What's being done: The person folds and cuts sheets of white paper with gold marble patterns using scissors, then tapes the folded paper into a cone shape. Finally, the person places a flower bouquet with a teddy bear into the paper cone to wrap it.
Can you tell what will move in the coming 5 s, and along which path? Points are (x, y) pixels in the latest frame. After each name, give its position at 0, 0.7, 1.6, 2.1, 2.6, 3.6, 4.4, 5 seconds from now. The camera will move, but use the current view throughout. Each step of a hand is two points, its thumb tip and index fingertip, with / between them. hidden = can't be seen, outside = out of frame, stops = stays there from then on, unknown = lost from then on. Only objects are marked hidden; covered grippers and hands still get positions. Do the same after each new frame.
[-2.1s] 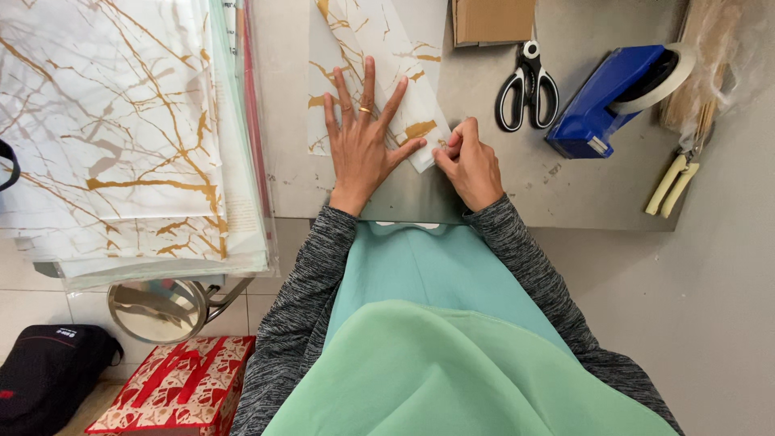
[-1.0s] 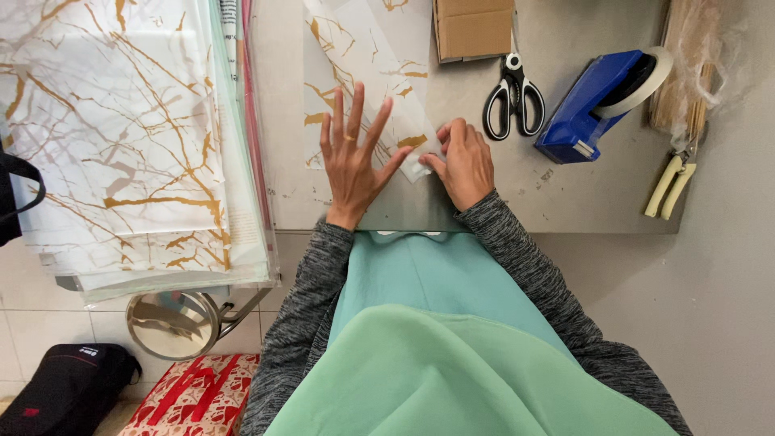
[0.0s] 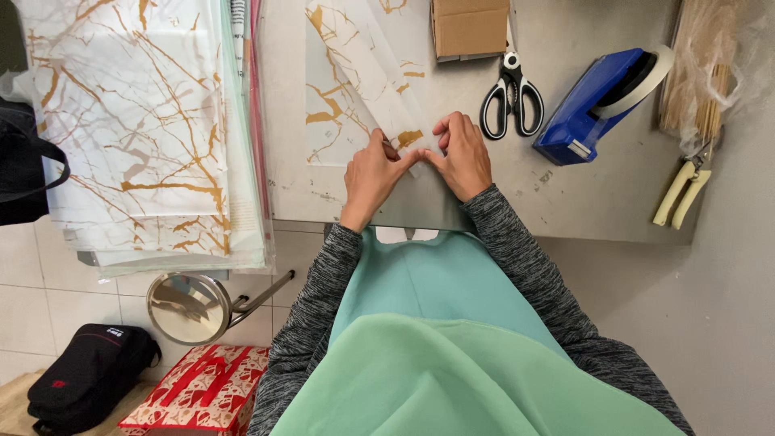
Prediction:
folded white paper with gold marble pattern: (371, 73) (330, 71) (229, 82) (203, 67) (253, 97) (262, 107) stops
white paper sheet with gold marble pattern: (325, 107) (325, 107) (325, 107) (325, 107) (367, 77) (377, 91) (372, 104) (385, 105)
left hand: (425, 153)/(391, 148) (403, 149)/(372, 128) (345, 151)/(300, 120) (324, 141)/(276, 112) (311, 156)/(282, 139) (297, 172)/(258, 153) (383, 186)/(378, 171) (390, 195)/(380, 168)
right hand: (417, 156)/(440, 134) (420, 167)/(428, 117) (377, 171)/(389, 145) (359, 150)/(371, 144) (392, 147)/(413, 104) (426, 140)/(449, 108) (427, 145)/(461, 132) (418, 159)/(422, 160)

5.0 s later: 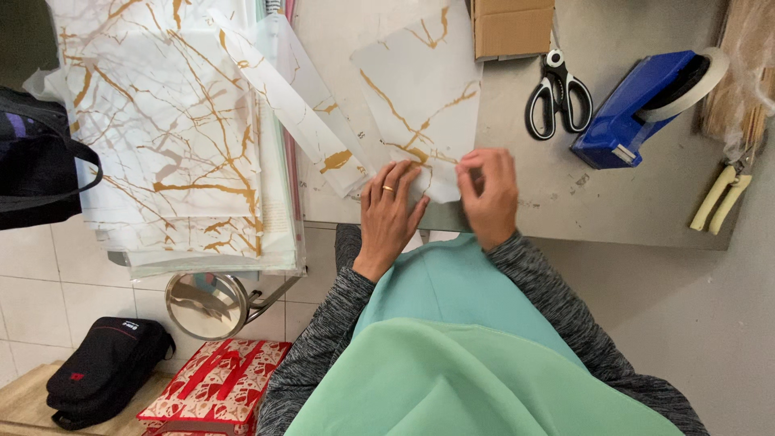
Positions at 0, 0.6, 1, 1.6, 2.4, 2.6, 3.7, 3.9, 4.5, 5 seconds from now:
white paper sheet with gold marble pattern: (421, 107) (407, 128) (416, 117) (389, 120) (389, 111) (389, 108) (398, 109) (399, 108) (397, 111) (394, 112)
left hand: (428, 199)/(419, 172) (419, 218)/(413, 192) (417, 199)/(412, 172) (429, 194)/(409, 168) (431, 180)/(410, 141) (432, 182)/(412, 142) (435, 183)/(415, 143) (436, 183)/(417, 143) stops
right hand: (461, 164)/(466, 165) (486, 169)/(505, 162) (492, 167)/(515, 140) (433, 194)/(428, 162) (440, 189)/(426, 156) (451, 170)/(436, 147) (447, 138)/(448, 127) (440, 151)/(434, 131) (435, 157)/(427, 136) (432, 156)/(427, 132)

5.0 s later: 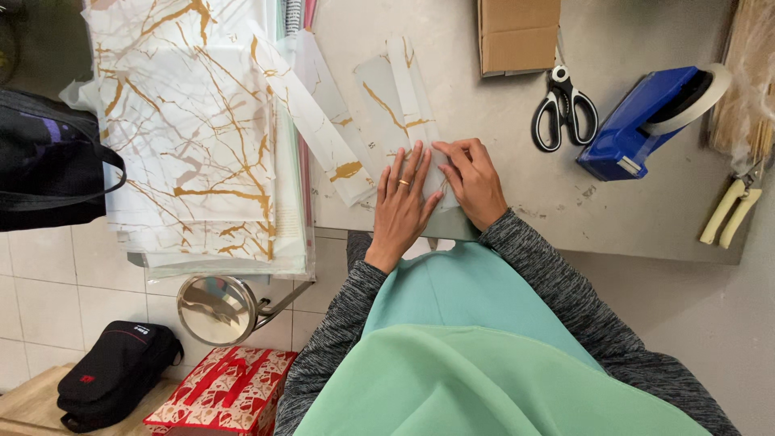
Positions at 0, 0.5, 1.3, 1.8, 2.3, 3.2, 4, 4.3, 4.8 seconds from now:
left hand: (443, 192)/(431, 152) (438, 194)/(423, 154) (426, 190)/(427, 157) (426, 190)/(427, 156) (428, 190)/(427, 155) (432, 190)/(429, 156) stops

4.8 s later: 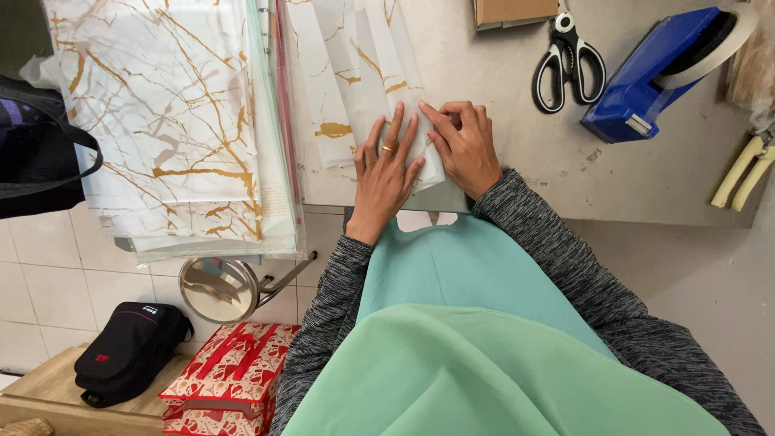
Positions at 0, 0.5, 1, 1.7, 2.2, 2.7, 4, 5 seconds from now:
left hand: (425, 157)/(420, 119) (427, 158)/(419, 119) (424, 158)/(418, 120) (418, 165)/(410, 129) (417, 167)/(410, 131) (417, 169)/(410, 132) (428, 172)/(422, 133) (421, 173)/(412, 135)
right hand: (430, 130)/(422, 104) (423, 156)/(423, 147) (424, 155)/(425, 153) (423, 155)/(421, 152) (424, 143)/(419, 112) (422, 145)/(417, 115) (658, 133)/(650, 140) (498, 183)/(499, 171)

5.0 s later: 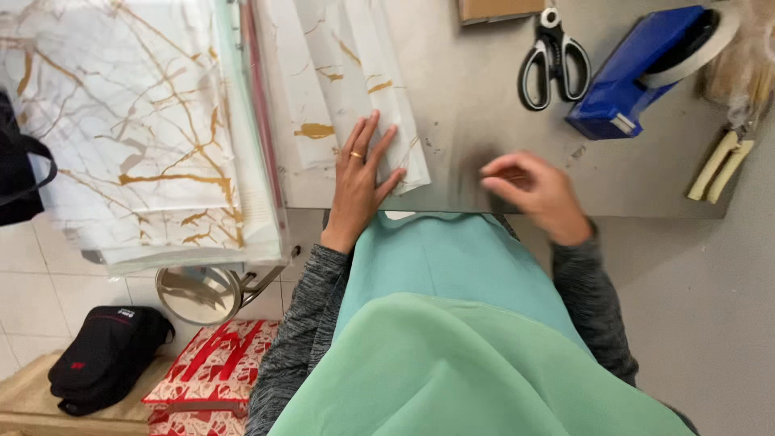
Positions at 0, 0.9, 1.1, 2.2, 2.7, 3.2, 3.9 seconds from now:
white paper sheet with gold marble pattern: (375, 87) (370, 94) (370, 93) (371, 85) (400, 75) (429, 50) (448, 69)
left hand: (406, 169)/(396, 129) (399, 166)/(390, 128) (399, 164)/(390, 128) (401, 165)/(391, 128) (417, 170)/(377, 113) (458, 139)/(376, 67) (487, 145)/(408, 98)
right hand: (486, 179)/(486, 167) (404, 179)/(416, 166) (403, 180)/(414, 168) (401, 164)/(425, 144) (411, 154)/(431, 137) (465, 153)/(472, 151) (505, 170)/(510, 173)

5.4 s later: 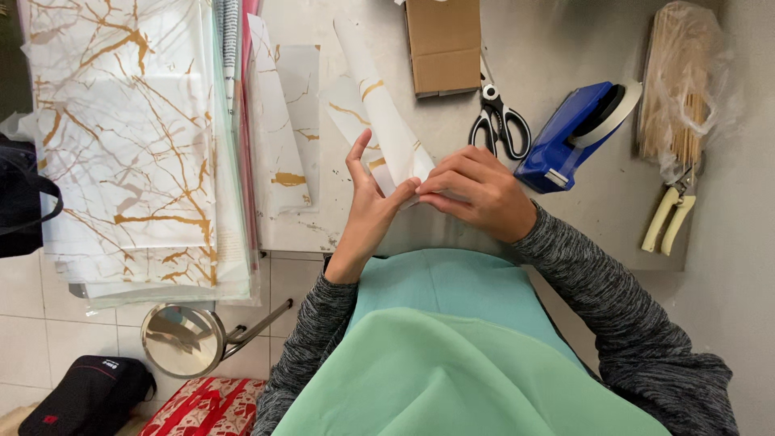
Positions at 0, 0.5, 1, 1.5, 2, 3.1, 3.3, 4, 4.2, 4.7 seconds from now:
folded white paper with gold marble pattern: (285, 121) (285, 121) (285, 121) (285, 121) (285, 121) (318, 123) (316, 107) (323, 98) (305, 98) (312, 105)
white paper sheet with gold marble pattern: (375, 115) (378, 116) (381, 117) (428, 105) (445, 115) (595, 8) stops
flower bouquet with teddy bear and cardboard base: (443, 42) (443, 42) (443, 42) (443, 42) (443, 42) outside outside (416, 92) (409, 90) (429, 94)
left hand: (414, 180)/(363, 133) (416, 186)/(367, 135) (415, 185)/(363, 133) (439, 208)/(377, 146) (440, 202)/(428, 210) (330, 167)/(317, 157) (341, 151)/(330, 139) (367, 148)/(358, 145) (370, 151)/(363, 156) (370, 146)/(369, 152)
right hand: (422, 192)/(423, 188) (424, 197)/(424, 195) (422, 196)/(423, 197) (442, 153)/(445, 112) (438, 161)/(466, 104) (429, 51)/(491, 17) (425, 40)/(470, 20) (437, 191)/(458, 158) (438, 187)/(473, 137) (455, 204)/(479, 160)

